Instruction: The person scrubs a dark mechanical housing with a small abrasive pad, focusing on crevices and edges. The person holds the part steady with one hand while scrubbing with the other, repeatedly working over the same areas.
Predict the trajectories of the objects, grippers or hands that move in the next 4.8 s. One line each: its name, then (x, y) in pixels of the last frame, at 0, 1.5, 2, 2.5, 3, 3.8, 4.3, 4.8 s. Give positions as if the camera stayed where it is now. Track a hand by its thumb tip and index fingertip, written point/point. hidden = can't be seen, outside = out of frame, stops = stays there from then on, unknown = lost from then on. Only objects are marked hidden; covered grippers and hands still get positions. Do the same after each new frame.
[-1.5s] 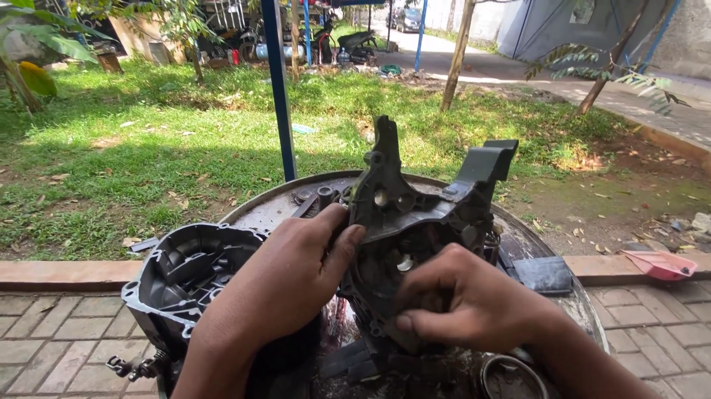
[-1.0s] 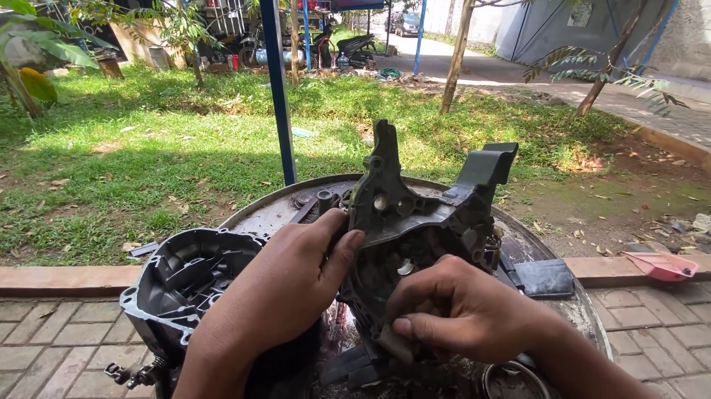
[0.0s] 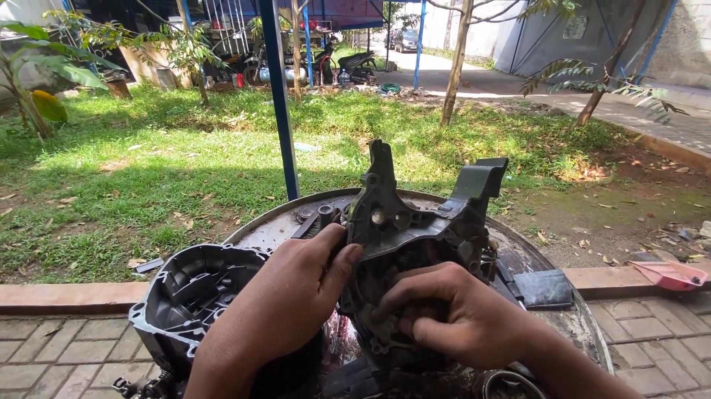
small gray abrasive pad: (383, 326) (383, 278) (378, 283) (377, 273) (375, 279) (378, 269) (378, 277) (377, 278)
right hand: (401, 321)/(382, 323) (355, 273)/(351, 278) (357, 288)/(377, 311) (356, 271)/(359, 288) (353, 285)/(374, 309) (356, 267)/(362, 287) (353, 279)/(364, 305) (354, 282)/(369, 307)

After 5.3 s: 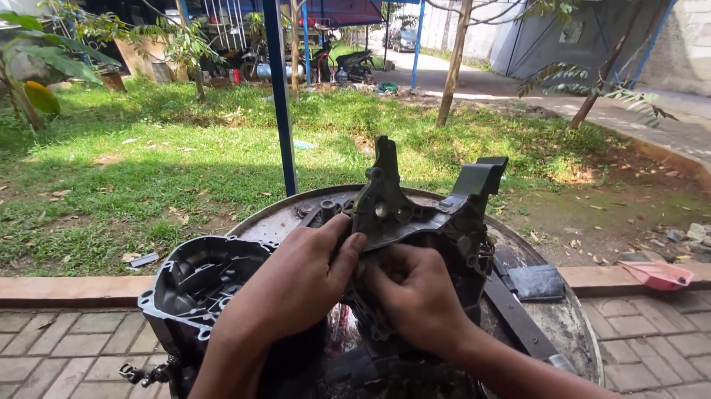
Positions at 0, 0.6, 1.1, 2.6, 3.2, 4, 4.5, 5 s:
dark metal engine housing with two prongs: (417, 259) (416, 254) (412, 255) (416, 248) (415, 249) (412, 252) (413, 250) (412, 245)
small gray abrasive pad: (380, 265) (378, 265) (376, 255) (366, 221) (351, 244) (367, 219) (356, 238) (356, 239)
left hand: (365, 240)/(350, 257) (362, 235)/(353, 249) (360, 237)/(345, 255) (361, 277)/(351, 259) stops
right hand: (361, 263)/(380, 290) (357, 269)/(390, 292) (360, 253)/(352, 252) (355, 222)/(371, 223) (347, 248)/(353, 244) (372, 226)/(372, 213) (356, 246)/(356, 239) (353, 245)/(352, 237)

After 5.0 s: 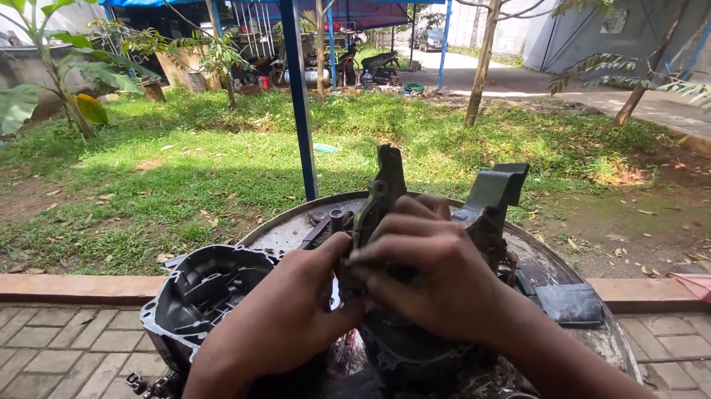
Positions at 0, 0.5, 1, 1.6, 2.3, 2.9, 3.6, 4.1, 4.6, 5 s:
small gray abrasive pad: (355, 266) (360, 245) (353, 251) (385, 303) (398, 353) (408, 393) (408, 390) (412, 263) (383, 302) (387, 296)
left hand: (363, 303)/(358, 280) (365, 293)/(363, 276) (361, 294)/(363, 274) (370, 289)/(365, 277) (372, 287)/(364, 276) (367, 289)/(363, 279) (364, 291)/(363, 276) (370, 286)/(366, 280) (346, 278)/(374, 269) (346, 282)/(376, 267)
right hand: (352, 273)/(351, 264) (355, 254)/(358, 249) (352, 258)/(353, 246) (380, 317)/(379, 310) outside outside outside (406, 266)/(399, 265) (382, 305)/(371, 300) (392, 306)/(360, 297)

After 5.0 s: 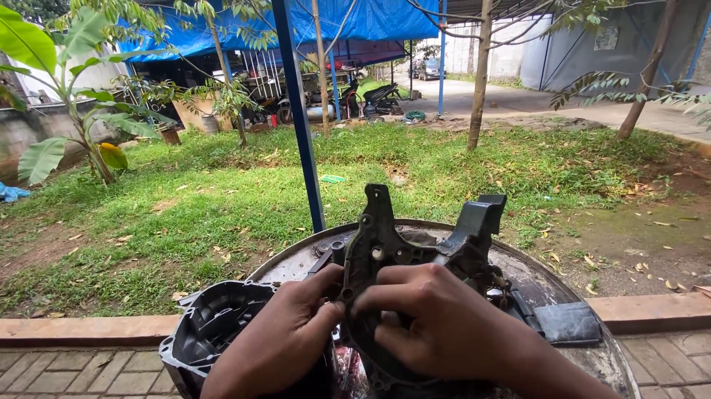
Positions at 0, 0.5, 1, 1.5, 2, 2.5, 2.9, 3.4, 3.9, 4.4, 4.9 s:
small gray abrasive pad: (378, 318) (392, 276) (399, 252) (406, 289) (376, 322) (366, 326) (363, 314) (379, 302) (380, 300) (379, 303) (375, 312)
left hand: (340, 307)/(369, 291) (341, 306)/(368, 292) (342, 302)/(370, 295) (340, 305)/(365, 299) (335, 308)/(365, 296) (336, 310)/(357, 303) (340, 309)/(352, 308) (343, 312)/(353, 313) stops
right hand: (383, 326)/(353, 320) (382, 294)/(371, 264) (398, 284)/(404, 268) (393, 318)/(399, 295) (364, 335)/(359, 321) (354, 335)/(362, 336) (358, 321)/(357, 317) (358, 317)/(363, 294) (360, 312)/(368, 293) (356, 314)/(364, 298) (353, 321)/(363, 304)

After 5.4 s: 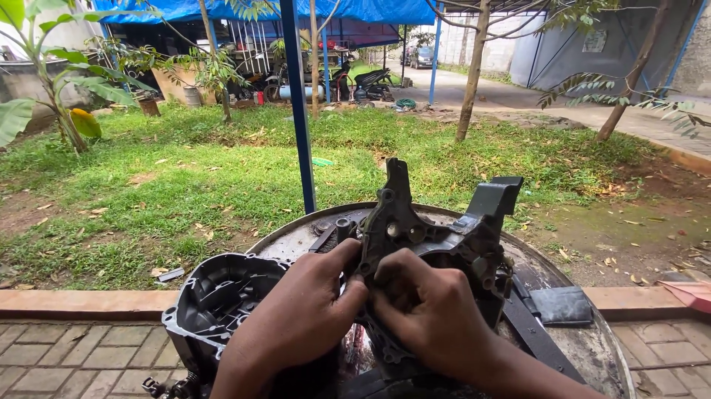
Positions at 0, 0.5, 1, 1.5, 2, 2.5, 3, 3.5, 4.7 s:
left hand: (362, 281)/(363, 285) (360, 281)/(361, 285) (360, 279)/(362, 286) (359, 279)/(365, 282) (359, 280)/(366, 282) (356, 276)/(368, 279) (359, 275)/(382, 265) (360, 277)/(376, 276) (357, 279)/(377, 266)
right hand: (368, 299)/(378, 284) (371, 298)/(379, 291) (372, 302)/(384, 300) (378, 309)/(387, 309) (368, 295)/(380, 292) (369, 297)/(381, 300) (390, 320)/(389, 318) (405, 317)/(398, 312) (410, 340)/(384, 320)

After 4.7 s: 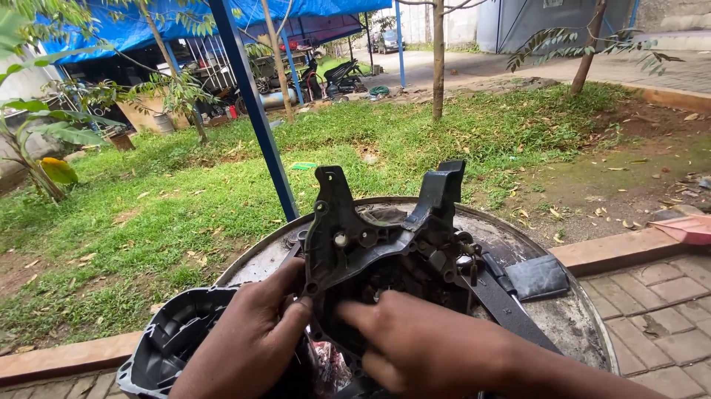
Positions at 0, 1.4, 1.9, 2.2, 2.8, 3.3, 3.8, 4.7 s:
dark metal engine housing with two prongs: (386, 277) (369, 288) (370, 287) stops
left hand: (307, 304)/(331, 284) (300, 307)/(326, 288) (302, 307)/(326, 289) (306, 304)/(326, 297) (306, 305)/(327, 292) (307, 306)/(327, 300) (305, 306)/(326, 298) (304, 308)/(329, 293)
right hand: (374, 357)/(347, 339) (374, 375)/(388, 371) (396, 389)/(406, 391) outside (406, 365)/(394, 344) (412, 367)/(404, 370) (412, 371)/(425, 371) (427, 387)/(395, 362)

